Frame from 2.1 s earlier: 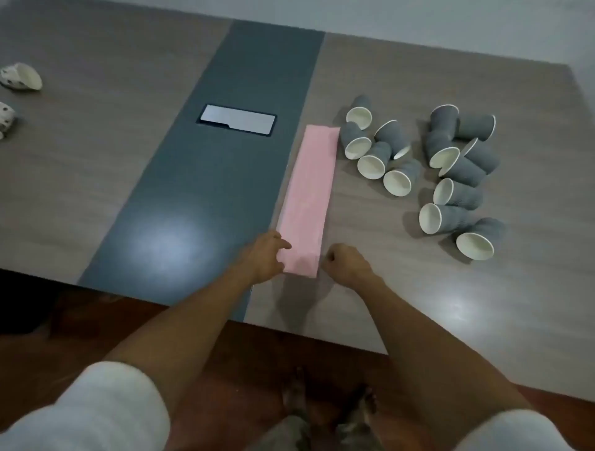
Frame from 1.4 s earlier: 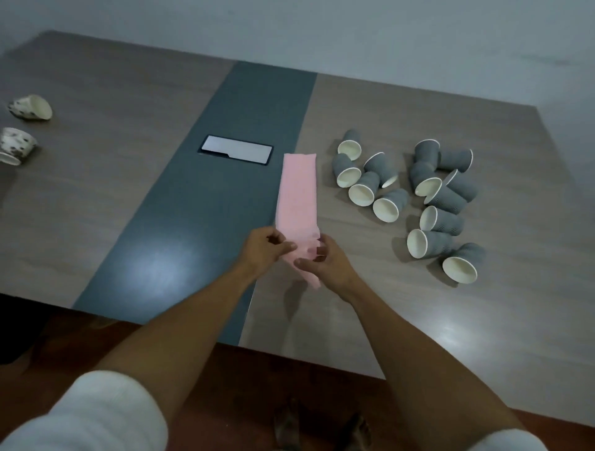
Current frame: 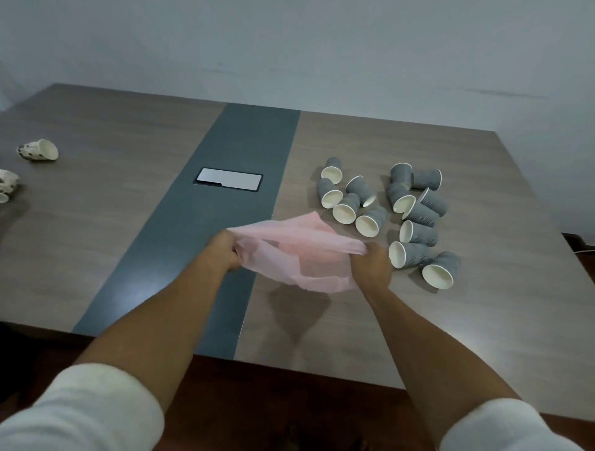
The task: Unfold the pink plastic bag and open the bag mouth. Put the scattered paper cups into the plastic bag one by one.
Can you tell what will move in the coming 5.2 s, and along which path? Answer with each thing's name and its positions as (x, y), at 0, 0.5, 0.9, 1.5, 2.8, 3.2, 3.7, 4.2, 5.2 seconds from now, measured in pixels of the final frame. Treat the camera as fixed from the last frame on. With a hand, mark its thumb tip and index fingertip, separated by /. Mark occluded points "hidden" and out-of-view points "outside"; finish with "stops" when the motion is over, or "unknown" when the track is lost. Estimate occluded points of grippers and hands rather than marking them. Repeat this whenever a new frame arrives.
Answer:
pink plastic bag: (297, 251) (297, 239) (302, 249) (321, 266) (305, 255) (296, 262) (295, 239) (309, 241) (306, 227)
gray paper cup: (371, 221) (371, 221) (371, 221) (371, 221) (371, 221) (371, 221) (371, 221) (377, 212) (338, 168)
gray paper cup: (347, 208) (347, 208) (347, 208) (347, 208) (347, 208) (347, 208) (347, 208) (347, 208) (357, 190)
left hand: (237, 242)/(246, 238) (237, 209)/(255, 212) (209, 211)/(236, 218) (300, 239)/(303, 243) (243, 238)/(251, 212) (240, 241)/(246, 225) (244, 232)/(253, 201) (277, 207)/(286, 201) (277, 216)/(275, 195)
right hand: (358, 250)/(360, 250) (374, 272)/(373, 262) (393, 249)/(383, 242) (374, 238)/(357, 244) (367, 255)/(365, 237) (358, 252)/(345, 235) (340, 252)/(338, 220) (383, 216)/(381, 211) (351, 211)/(353, 197)

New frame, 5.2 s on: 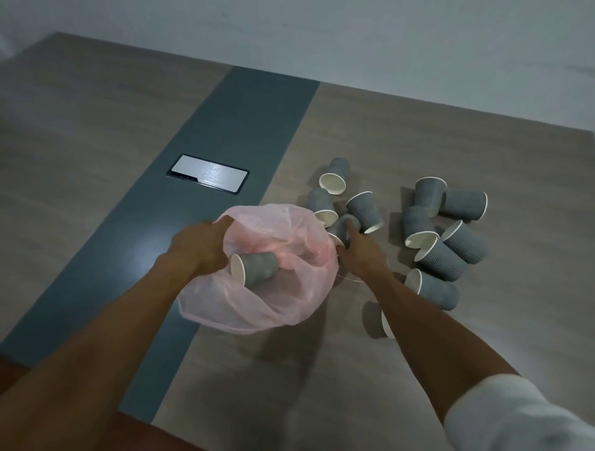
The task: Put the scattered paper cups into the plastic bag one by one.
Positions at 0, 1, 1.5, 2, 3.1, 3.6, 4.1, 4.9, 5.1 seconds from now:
pink plastic bag: (265, 272) (264, 259) (262, 250) (254, 253) (262, 252) (281, 266) (297, 267) (289, 254) (292, 251)
gray paper cup: (343, 231) (328, 246) stops
gray paper cup: (364, 212) (359, 206) (355, 190) (251, 235) (295, 257) stops
gray paper cup: (323, 206) (323, 206) (323, 206) (323, 206) (308, 248) (328, 264) (341, 263) stops
gray paper cup: (432, 289) (432, 289) (432, 289) (432, 289) (432, 289) (432, 289) (431, 293) (309, 231) (307, 227)
left hand: (225, 255)/(229, 222) (239, 241)/(242, 206) (247, 237)/(246, 200) (241, 241)/(250, 188) (240, 258)/(234, 189) (261, 270)/(260, 219) (293, 209)/(281, 188) (301, 185)/(299, 178) (307, 180)/(304, 177)
right hand: (339, 246)/(348, 225) (354, 220)/(368, 208) (348, 210)/(364, 197) (275, 251)/(265, 238) (325, 247)/(327, 245) (341, 265)/(349, 266) (417, 278)/(421, 276) (332, 226)/(329, 223) (323, 221)/(325, 220)

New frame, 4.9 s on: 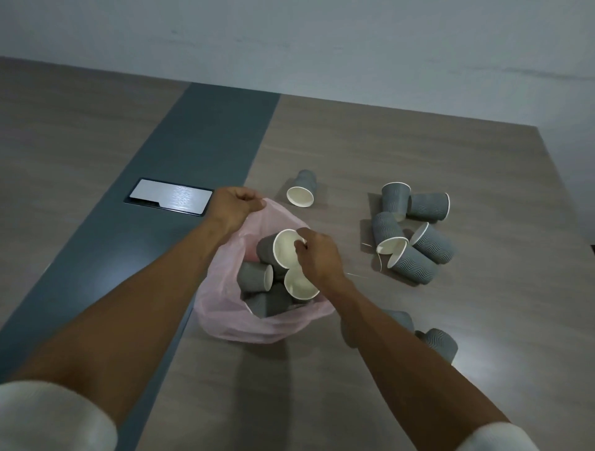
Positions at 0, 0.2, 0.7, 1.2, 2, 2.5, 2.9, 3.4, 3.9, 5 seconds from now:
pink plastic bag: (258, 277) (262, 274) (269, 274) (272, 275) (263, 289) (276, 292) (277, 291) (262, 285) (275, 283) (268, 275)
gray paper cup: (389, 233) (389, 233) (388, 226) (332, 210) (246, 323) (246, 323) (246, 323) hidden hidden hidden
gray paper cup: (412, 262) (412, 262) (412, 262) (412, 262) (412, 262) (433, 320) (435, 278) (245, 318) stops
gray paper cup: (398, 323) (398, 323) (398, 323) (398, 323) (398, 323) (398, 323) (398, 323) (398, 323) (385, 354) (209, 290)
left hand: (264, 204)/(261, 198) (270, 198)/(267, 196) (267, 200)/(260, 191) (230, 267)/(216, 249) (196, 278)/(177, 280) (229, 262)/(215, 269) (220, 261)/(240, 244) (219, 255)/(235, 220) (228, 247)/(237, 212) (225, 212)/(232, 214)
right hand: (301, 243)/(298, 240) (292, 239)/(294, 237) (388, 250)/(398, 228) (354, 205)/(347, 210) (271, 293)/(268, 284) (418, 308)/(430, 292) (449, 290)/(451, 279) (286, 272)/(286, 265) (380, 363)/(370, 312) (327, 254)/(329, 241)

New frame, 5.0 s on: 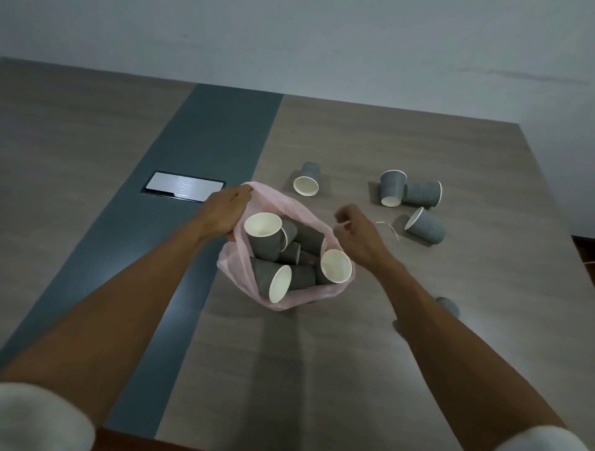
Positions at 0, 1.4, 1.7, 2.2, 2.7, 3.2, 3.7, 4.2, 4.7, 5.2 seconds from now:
pink plastic bag: (284, 247) (283, 241) (281, 241) (292, 215) (307, 250) (320, 243) (327, 244) (338, 238) (339, 234) (341, 232)
gray paper cup: (425, 226) (425, 226) (425, 226) hidden hidden hidden (418, 219) (412, 225) (342, 248) (342, 248)
left hand: (247, 190)/(251, 194) (235, 198)/(249, 176) (236, 200)/(247, 178) (226, 182)/(218, 155) (228, 225)/(218, 221) (231, 211)/(253, 212) (275, 221)/(276, 179) (284, 207)/(297, 162) (292, 198)/(297, 154) (291, 187)/(302, 144)
right hand: (335, 228)/(336, 218) (356, 227)/(351, 228) (344, 266)/(341, 267) (368, 185)/(378, 183) (394, 199)/(393, 207) (410, 180)/(404, 193) (418, 216)/(422, 211) (417, 230)/(432, 218) (415, 196)/(416, 179) (422, 205)/(420, 181)

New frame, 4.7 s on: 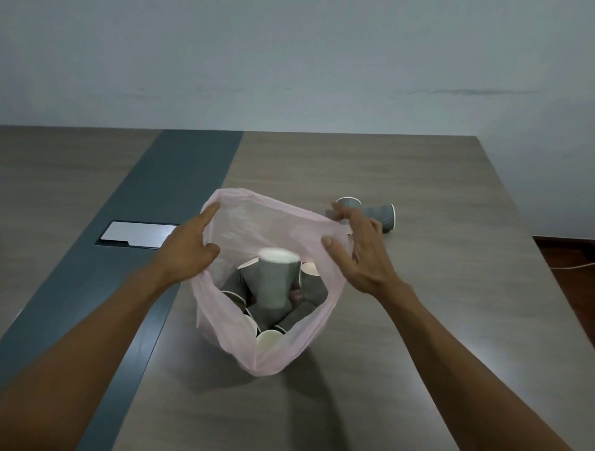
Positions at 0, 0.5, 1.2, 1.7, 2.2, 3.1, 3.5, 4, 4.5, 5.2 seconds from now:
pink plastic bag: (270, 277) (272, 274) (266, 282) (248, 299) (243, 296) (245, 293) (240, 288) (246, 285) (248, 287) (246, 292)
gray paper cup: (380, 217) (369, 216) (276, 235) (229, 286) stops
gray paper cup: (263, 208) (263, 208) (263, 208) (263, 208) (263, 208) (215, 212) (229, 277) stops
gray paper cup: (349, 204) (349, 204) (349, 204) (349, 204) (349, 204) (349, 204) (349, 204) (346, 211) (326, 198) (242, 292)
left hand: (214, 245)/(217, 199) (215, 234)/(222, 189) (205, 237)/(208, 207) (172, 262)/(178, 241) (173, 258)/(178, 242) (179, 253)/(187, 227) (177, 250)/(186, 216) (189, 243)/(199, 209) (185, 250)/(194, 215) (176, 254)/(181, 219)
right hand: (328, 234)/(334, 215) (377, 230)/(372, 206) (283, 242)/(280, 207) (304, 239)/(302, 244) (272, 213)/(272, 221) (255, 203)/(257, 205) (256, 226)/(272, 227) (338, 231)/(336, 212) (326, 208)/(339, 201) (300, 271)/(339, 256)

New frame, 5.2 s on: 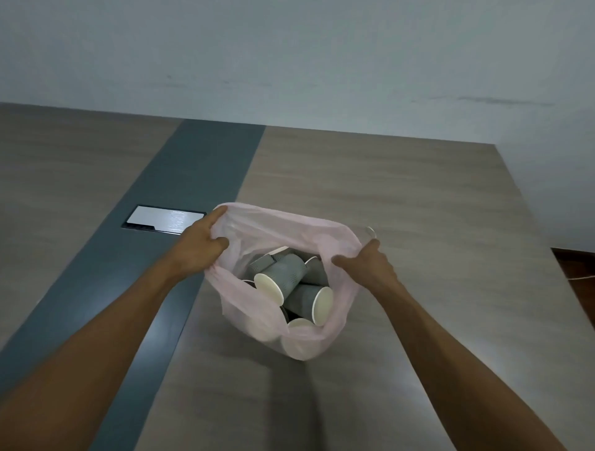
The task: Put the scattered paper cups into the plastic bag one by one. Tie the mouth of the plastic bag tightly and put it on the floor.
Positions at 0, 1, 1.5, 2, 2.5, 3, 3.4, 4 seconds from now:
pink plastic bag: (284, 279) (316, 286) (323, 360) (362, 331) (360, 335) (351, 334) (351, 342) (349, 350)
left hand: (221, 238)/(225, 205) (187, 223)/(202, 215) (207, 265)/(206, 259) (240, 264)/(247, 248) (230, 229)/(229, 258) (357, 275)/(355, 265) (352, 271)/(348, 293) (338, 306)/(333, 324)
right hand: (335, 262)/(370, 250) (496, 243)/(491, 231) (555, 302)/(531, 299) (537, 311)/(528, 291) (541, 283)/(533, 309) (538, 281)/(532, 308) (383, 315)/(378, 293) (368, 333)/(368, 337)

